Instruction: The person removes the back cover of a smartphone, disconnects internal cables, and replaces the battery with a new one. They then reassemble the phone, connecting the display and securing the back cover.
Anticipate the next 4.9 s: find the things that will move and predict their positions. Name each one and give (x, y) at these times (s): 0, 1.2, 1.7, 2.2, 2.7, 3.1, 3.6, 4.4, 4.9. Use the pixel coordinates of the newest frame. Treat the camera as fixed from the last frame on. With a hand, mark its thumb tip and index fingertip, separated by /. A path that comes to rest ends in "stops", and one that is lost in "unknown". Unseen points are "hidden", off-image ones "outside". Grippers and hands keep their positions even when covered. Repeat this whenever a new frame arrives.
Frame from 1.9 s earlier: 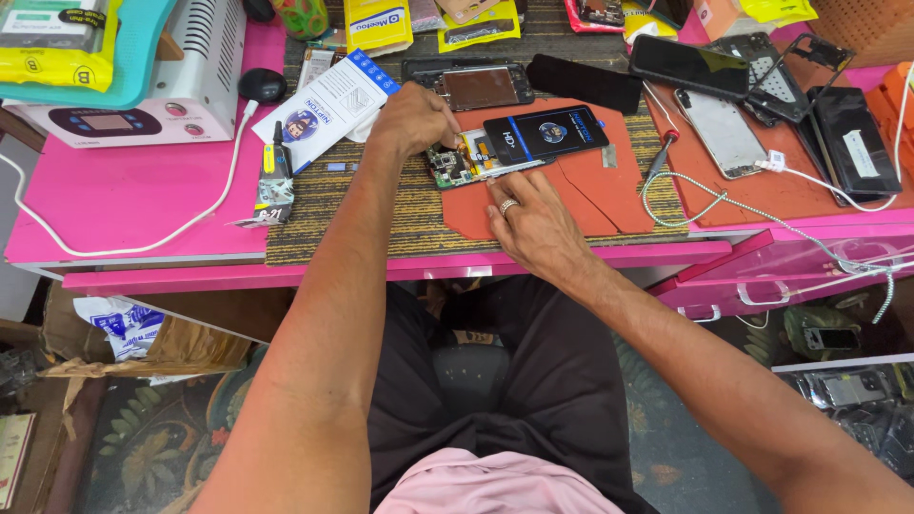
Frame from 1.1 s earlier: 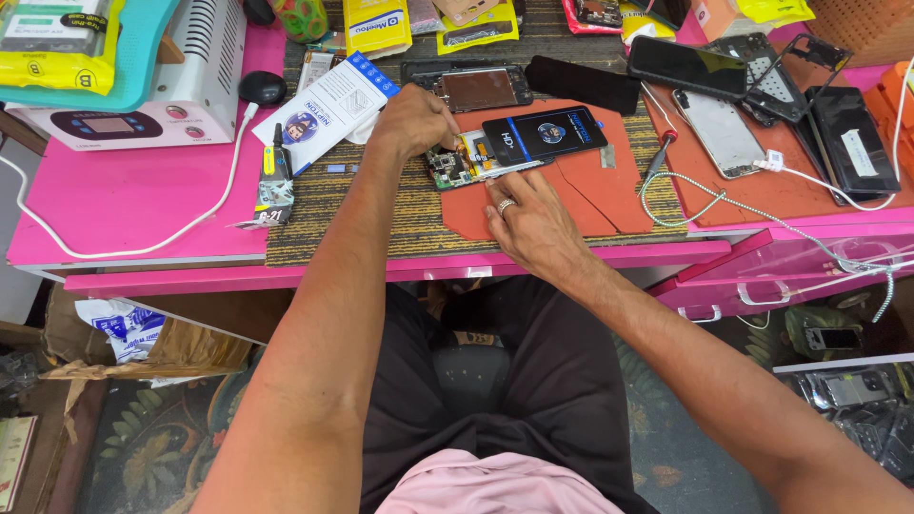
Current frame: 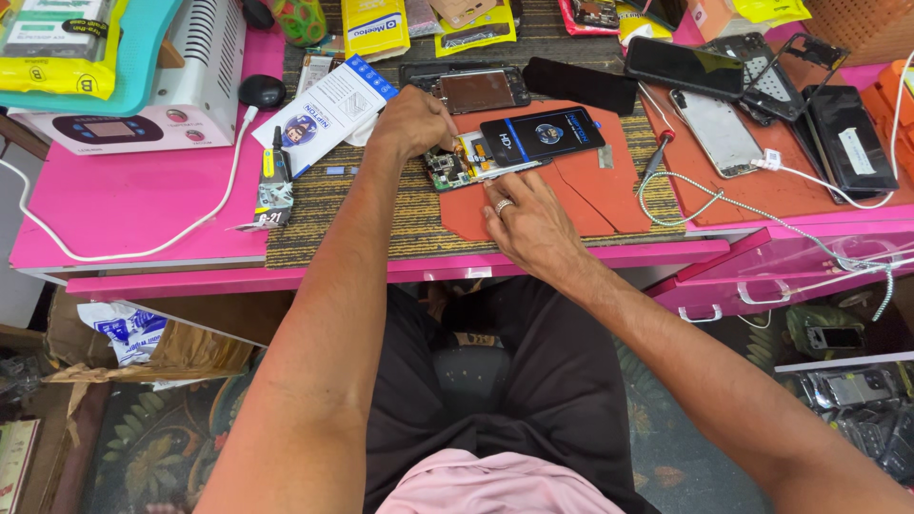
black replacement display with printed film: (541, 136) (541, 136) (541, 136) (541, 136) (541, 136) (541, 136) (549, 133) (513, 143) (490, 34)
opened phone body with exposed circuit board: (476, 158) (476, 158) (475, 158) (476, 157) (476, 158) (475, 157) hidden hidden (482, 134)
right hand: (484, 212)/(491, 184) (484, 212)/(492, 185) (484, 211)/(491, 185) (484, 211)/(491, 185) (483, 211)/(490, 184) (497, 202)/(495, 180) (624, 73)/(622, 75) (580, 102)/(579, 106) (552, 67)/(537, 70)

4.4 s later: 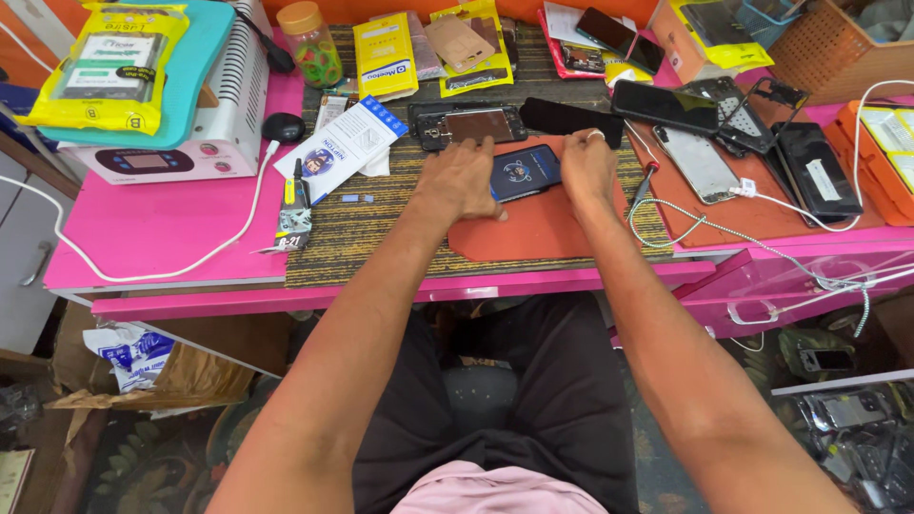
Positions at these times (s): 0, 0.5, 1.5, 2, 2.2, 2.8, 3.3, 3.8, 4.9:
black replacement display with printed film: (514, 173) (493, 80) (499, 100) (493, 105) (491, 107) (494, 118) stops
left hand: (499, 221)/(483, 138) (511, 134)/(458, 101) (461, 107)/(472, 101) (457, 109)/(470, 106) (456, 111)/(466, 117) (455, 124)/(467, 113) (456, 125)/(473, 113) (452, 124)/(471, 115) (457, 115)/(468, 134)
right hand: (573, 136)/(573, 140) (548, 107)/(534, 109) (523, 106)/(526, 71) (519, 109)/(521, 73) (517, 113)/(520, 75) (523, 124)/(511, 117) (523, 124)/(510, 117) (523, 127)/(507, 118) (524, 132)/(507, 117)

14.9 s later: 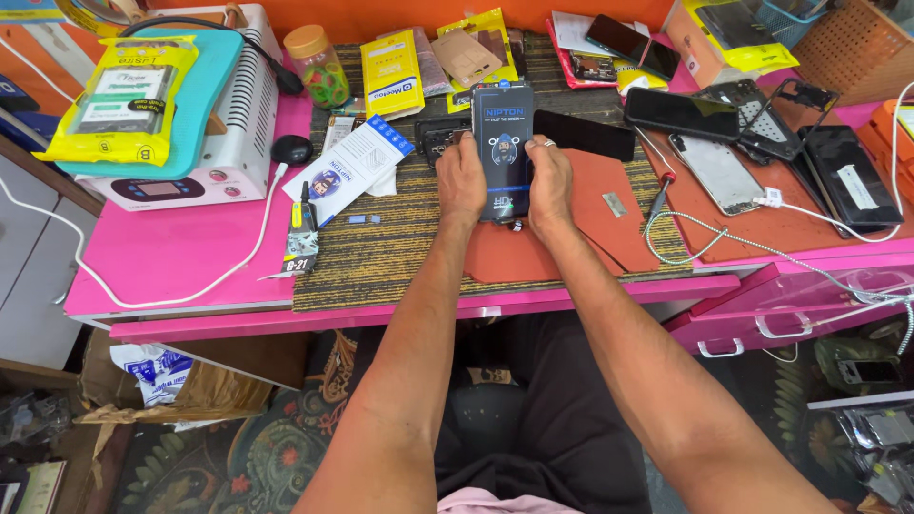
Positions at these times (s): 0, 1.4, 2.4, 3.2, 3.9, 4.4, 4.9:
left hand: (465, 133)/(475, 155) (465, 135)/(473, 157) (464, 132)/(473, 156) (474, 129)/(480, 139) (475, 130)/(489, 132) (470, 138)/(485, 146) (470, 138)/(484, 148)
right hand: (532, 145)/(520, 150) (532, 145)/(519, 148) (504, 150)/(506, 145) (509, 153)/(538, 115) (528, 147)/(530, 115) (530, 151)/(518, 139) (529, 151)/(519, 141)

